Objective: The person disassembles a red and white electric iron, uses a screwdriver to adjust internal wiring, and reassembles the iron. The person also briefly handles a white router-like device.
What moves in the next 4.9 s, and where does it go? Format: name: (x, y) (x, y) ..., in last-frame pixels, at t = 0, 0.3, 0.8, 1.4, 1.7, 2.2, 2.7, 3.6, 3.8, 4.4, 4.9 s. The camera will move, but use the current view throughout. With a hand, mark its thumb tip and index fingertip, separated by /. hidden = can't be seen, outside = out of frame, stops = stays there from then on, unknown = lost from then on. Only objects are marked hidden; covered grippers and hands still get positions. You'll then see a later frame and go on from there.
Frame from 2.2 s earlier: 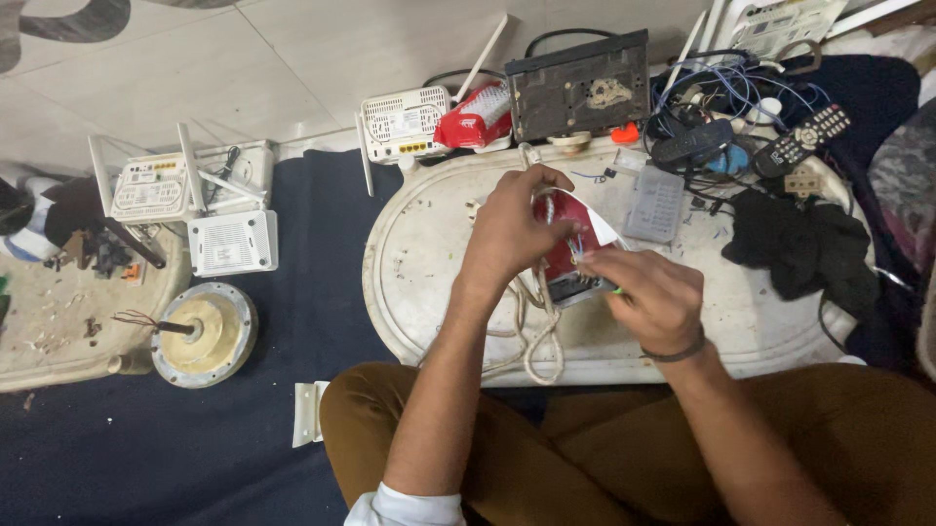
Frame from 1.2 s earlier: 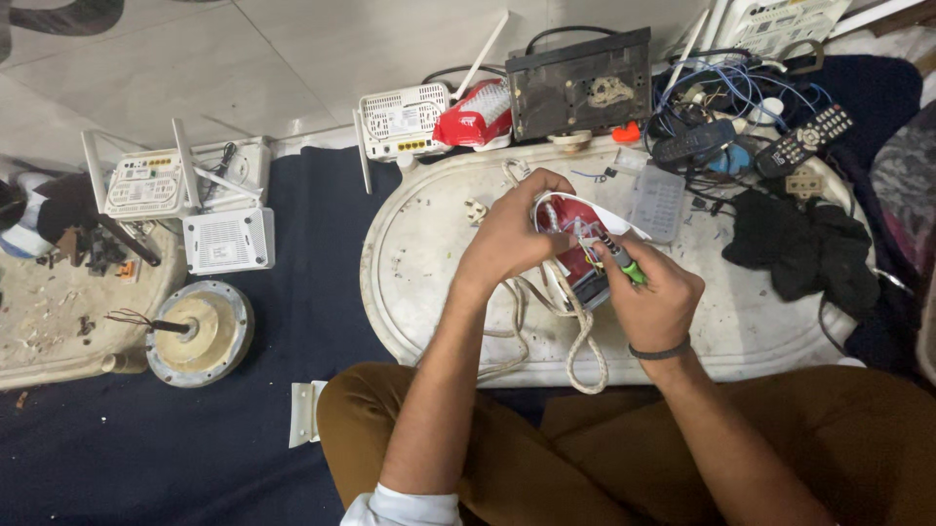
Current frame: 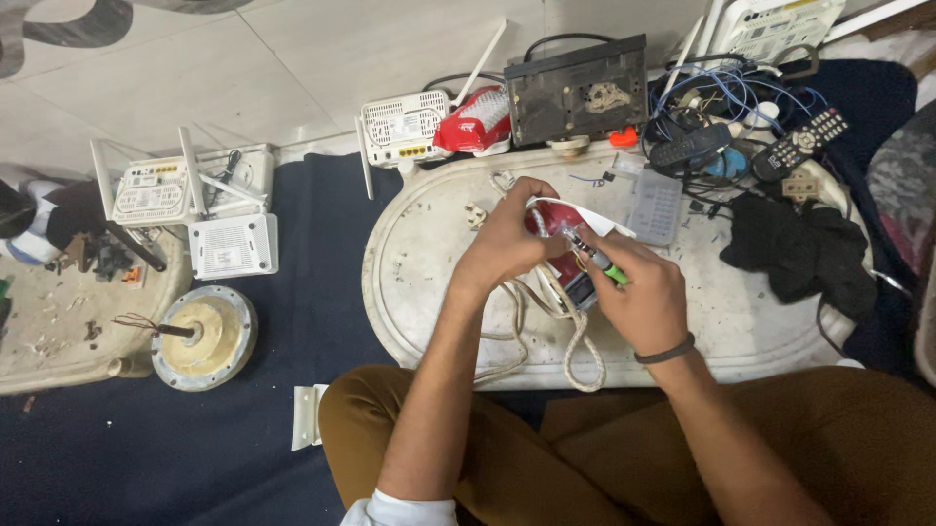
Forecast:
red and white electric iron: (567, 251) (565, 251) (565, 254) (559, 261) (558, 265) (556, 265) (553, 264) (553, 267) (553, 269) (551, 268) (559, 270)
green-handled screwdriver: (601, 262) (594, 264) (603, 266) (584, 287) (580, 288) (584, 290) (585, 289) (584, 295) (582, 303) (579, 300) (587, 299)
left hand: (562, 246)/(550, 201) (565, 251)/(551, 199) (567, 248)/(548, 204) (561, 256)/(544, 211) (559, 260)/(546, 215) (556, 260)/(545, 212) (548, 255)/(539, 214) (553, 265)/(544, 220) (554, 266)/(542, 221) (550, 262)/(544, 219) (560, 265)/(551, 220)
right hand: (583, 260)/(585, 225) (585, 267)/(579, 229) (578, 258)/(599, 240) (577, 298)/(578, 258) (577, 299)/(572, 264) (579, 294)/(567, 262) (578, 293)/(568, 261) (574, 302)/(566, 267) (575, 315)/(559, 273) (575, 309)/(558, 264) (576, 308)/(570, 275)

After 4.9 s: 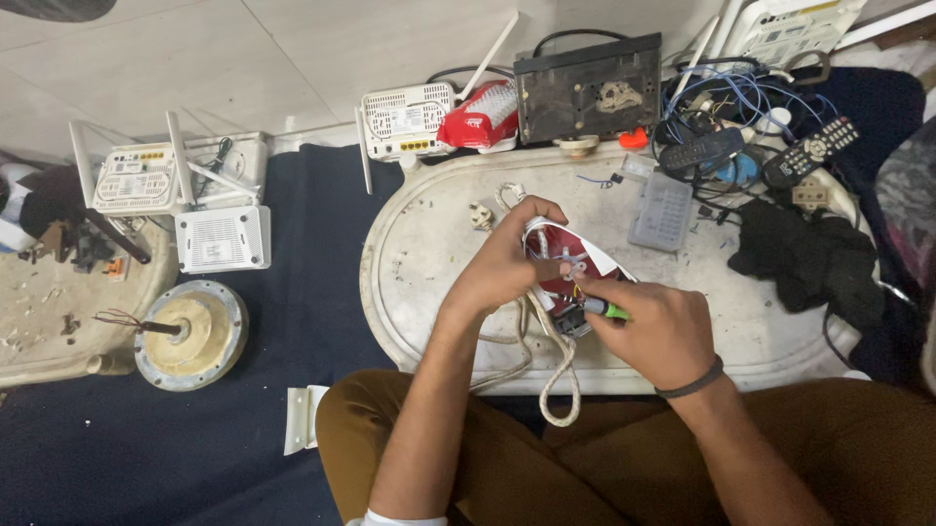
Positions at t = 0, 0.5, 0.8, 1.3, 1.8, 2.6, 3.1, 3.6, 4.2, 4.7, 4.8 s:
red and white electric iron: (569, 275) (573, 275) (576, 278) (573, 278) (574, 282) (572, 281) (577, 281) (583, 281) (585, 291) (586, 279) (578, 276)
green-handled screwdriver: (598, 307) (595, 301) (595, 309) (595, 307) (584, 301) (595, 298) (604, 295) (613, 280) (512, 219) (418, 177) (411, 175)
left hand: (571, 269)/(563, 223) (560, 271)/(564, 224) (563, 279)/(569, 228) (563, 278)/(567, 228) (568, 285)/(566, 236) (561, 279)/(561, 231) (568, 278)/(565, 231) (588, 274)/(570, 234) (588, 265)/(582, 242) (584, 274)/(572, 248) (581, 273)/(566, 240)
right hand: (586, 315)/(581, 281) (582, 303)/(586, 271) (582, 304)/(592, 280) (582, 305)/(588, 276) (588, 313)/(587, 282) (577, 299)/(588, 283) (584, 291)/(590, 263) (586, 272)/(600, 255) (489, 231)/(502, 209) (412, 200)/(430, 186) (407, 199)/(424, 186)

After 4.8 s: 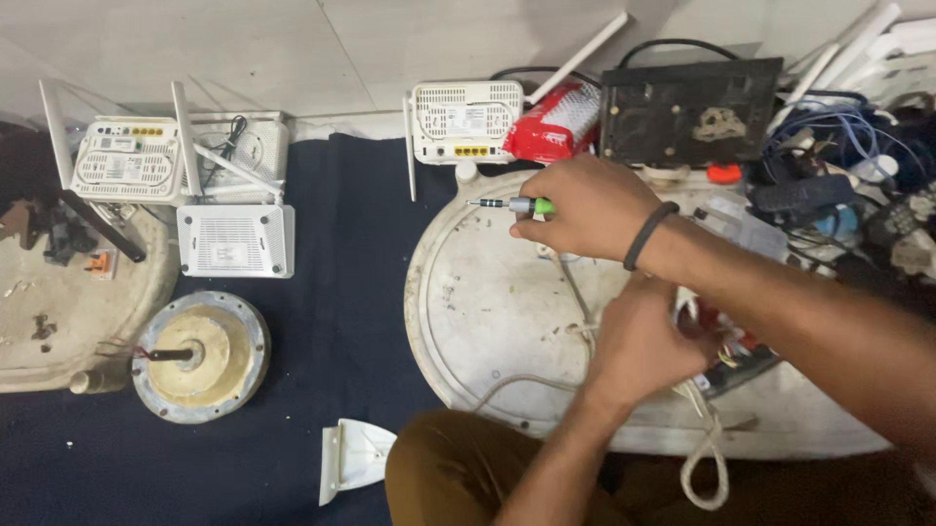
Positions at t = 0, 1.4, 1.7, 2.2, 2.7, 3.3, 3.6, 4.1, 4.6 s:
red and white electric iron: (714, 339) (665, 296) (716, 317) (700, 318) (722, 331) stops
green-handled screwdriver: (521, 206) (472, 222) (480, 218) (491, 224) stops
left hand: (719, 337)/(696, 295) (731, 341)/(715, 284) (722, 332)/(704, 280) (707, 317)/(687, 263) (718, 343)/(719, 296) (730, 333)/(716, 280) (723, 334)/(711, 274) (728, 338)/(716, 275) (727, 342)/(710, 276)
right hand: (517, 235)/(531, 218) (493, 233)/(498, 226) (497, 231)/(504, 220) (505, 241)/(509, 224) (505, 235)/(511, 221) stops

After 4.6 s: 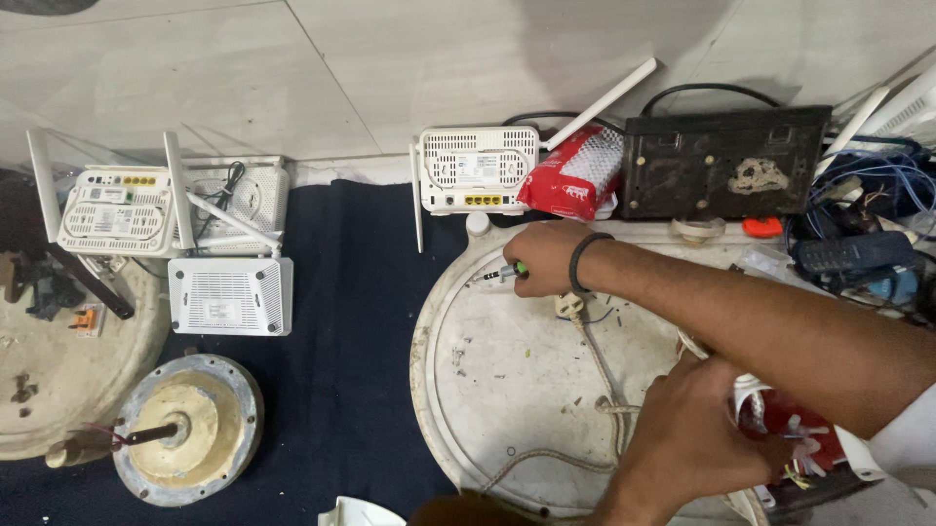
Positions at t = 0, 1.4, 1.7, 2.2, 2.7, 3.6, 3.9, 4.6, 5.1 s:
red and white electric iron: (793, 441) (789, 438) (788, 439) (780, 436) (782, 436) (781, 435) stops

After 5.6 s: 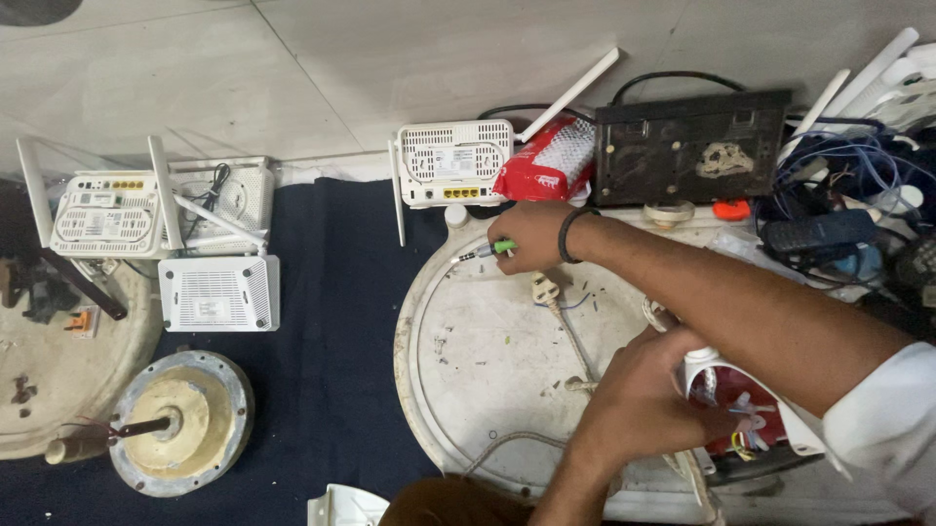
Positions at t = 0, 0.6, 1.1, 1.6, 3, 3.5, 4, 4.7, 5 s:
red and white electric iron: (739, 411) (759, 413) (772, 419) (769, 401) (740, 380) (750, 382) (751, 386) (748, 383) (742, 379)
green-handled screwdriver: (484, 250) (564, 205) (721, 268) (833, 403) (805, 412) (805, 411) (837, 415) (841, 417) (809, 396)
left hand: (746, 424)/(740, 354) (753, 425)/(757, 359) (775, 428)/(770, 353) (781, 405)/(775, 328) (753, 382)/(727, 301) (758, 381)/(743, 308) (765, 382)/(742, 313) (755, 380)/(741, 308) (742, 378)/(732, 306)
right hand: (506, 267)/(505, 252) (576, 229)/(591, 220) (722, 300)/(719, 293) (815, 425)/(819, 389) (793, 419)/(808, 389) (789, 413)/(804, 390) (815, 418)/(835, 395) (839, 426)/(852, 400) (819, 413)/(832, 389)

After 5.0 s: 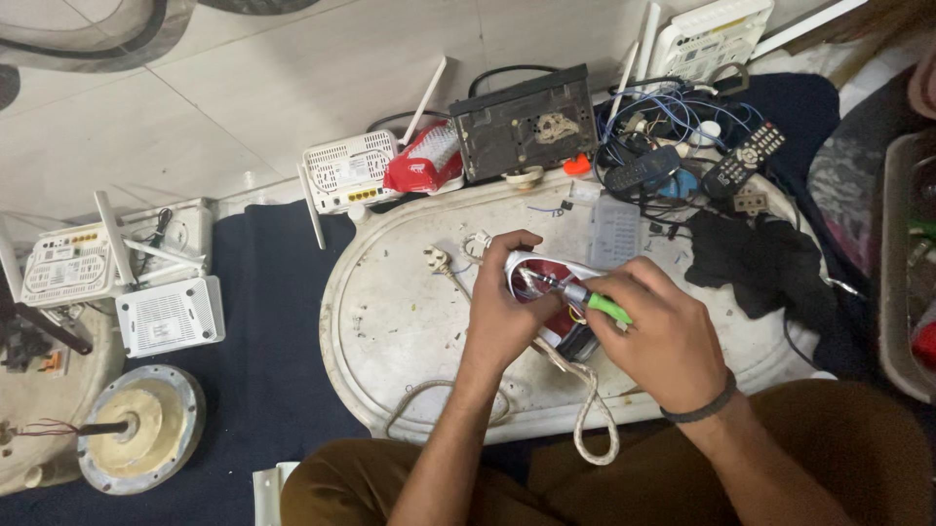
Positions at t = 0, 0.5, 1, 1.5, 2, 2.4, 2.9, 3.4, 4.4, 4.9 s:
green-handled screwdriver: (582, 297) (575, 307) (575, 311) (575, 311) (585, 318) (583, 317) (580, 318) (588, 322) (594, 317) (630, 297)
left hand: (555, 300)/(535, 244) (557, 302)/(536, 243) (573, 297)/(542, 243) (574, 296)/(540, 245) (577, 296)/(541, 249) (579, 295)/(541, 249) (576, 295)/(538, 249) (570, 299)/(544, 243) (550, 293)/(520, 230) (562, 292)/(525, 230)
right hand: (592, 308)/(594, 287) (594, 317)/(590, 295) (599, 327)/(597, 294) (600, 330)/(593, 292) (602, 320)/(597, 294) (600, 318)/(593, 293) (594, 327)/(581, 294) (590, 325)/(583, 296) (579, 328)/(566, 284) (621, 322)/(628, 277)

